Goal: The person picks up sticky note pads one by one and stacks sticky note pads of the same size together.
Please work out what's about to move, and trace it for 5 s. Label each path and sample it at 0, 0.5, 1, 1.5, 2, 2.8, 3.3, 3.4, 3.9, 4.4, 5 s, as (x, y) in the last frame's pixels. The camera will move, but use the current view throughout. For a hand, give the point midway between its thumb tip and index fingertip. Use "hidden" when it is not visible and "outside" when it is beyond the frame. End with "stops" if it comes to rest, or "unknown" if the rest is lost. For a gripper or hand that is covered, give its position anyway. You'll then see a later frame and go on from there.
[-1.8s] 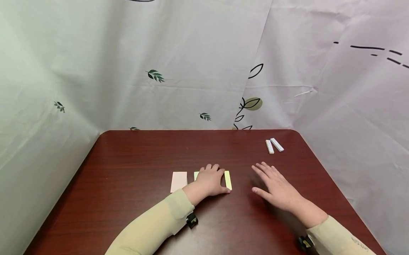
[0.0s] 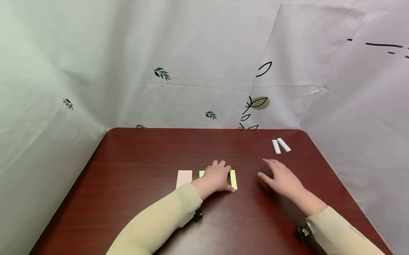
narrow light green sticky note pad: (276, 147) (276, 147) (275, 145) (274, 146) (268, 154) (250, 174) (247, 178) (247, 178) (247, 179) (247, 179) (250, 177)
right hand: (260, 167) (274, 146) (276, 145) (276, 145) (266, 153) (246, 173) (241, 176) (241, 176) (242, 176) (242, 176) (245, 174)

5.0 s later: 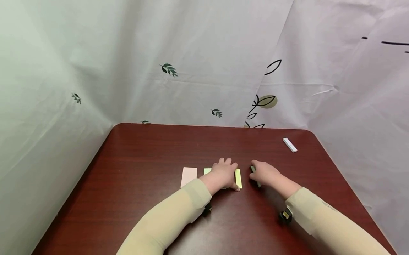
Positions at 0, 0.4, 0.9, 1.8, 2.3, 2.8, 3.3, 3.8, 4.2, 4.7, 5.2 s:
narrow light green sticky note pad: (256, 176) (257, 176) (257, 177) (251, 177) (250, 178) (250, 178) (250, 178) (252, 178) (248, 177) (242, 177) (242, 178)
right hand: (251, 173) (253, 171) (251, 171) (248, 173) (248, 173) (248, 177) (248, 178) (250, 176) (246, 173) (240, 174) (240, 175)

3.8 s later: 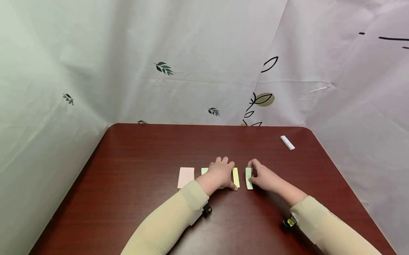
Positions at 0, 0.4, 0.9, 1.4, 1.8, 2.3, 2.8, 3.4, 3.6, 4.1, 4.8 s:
narrow light green sticky note pad: (249, 178) (246, 176) (239, 177) (239, 177) (239, 177) (237, 176) stops
right hand: (248, 175) (243, 173) (237, 173) (237, 174) (237, 174) (235, 174) stops

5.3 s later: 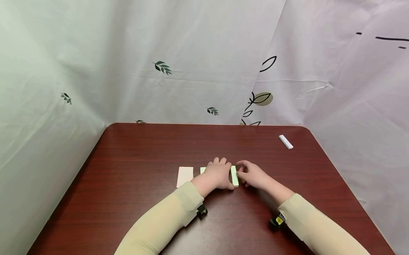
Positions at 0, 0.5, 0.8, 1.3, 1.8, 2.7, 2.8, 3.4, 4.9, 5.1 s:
narrow light blue sticky note pad: (286, 142) (286, 142) (286, 142) (286, 142) (285, 142) (285, 141) (285, 141) (284, 143) (246, 174) (246, 175)
right hand: (235, 170) (243, 164) (244, 165) (253, 156) (274, 140) (285, 140) (286, 140) (285, 143) (242, 172) (242, 173)

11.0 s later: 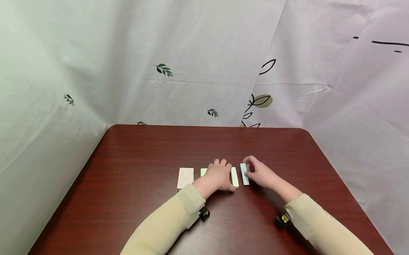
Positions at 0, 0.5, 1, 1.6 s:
narrow light blue sticky note pad: (245, 174) (238, 174) (236, 176) hidden
right hand: (243, 170) (236, 169) (234, 172) unknown

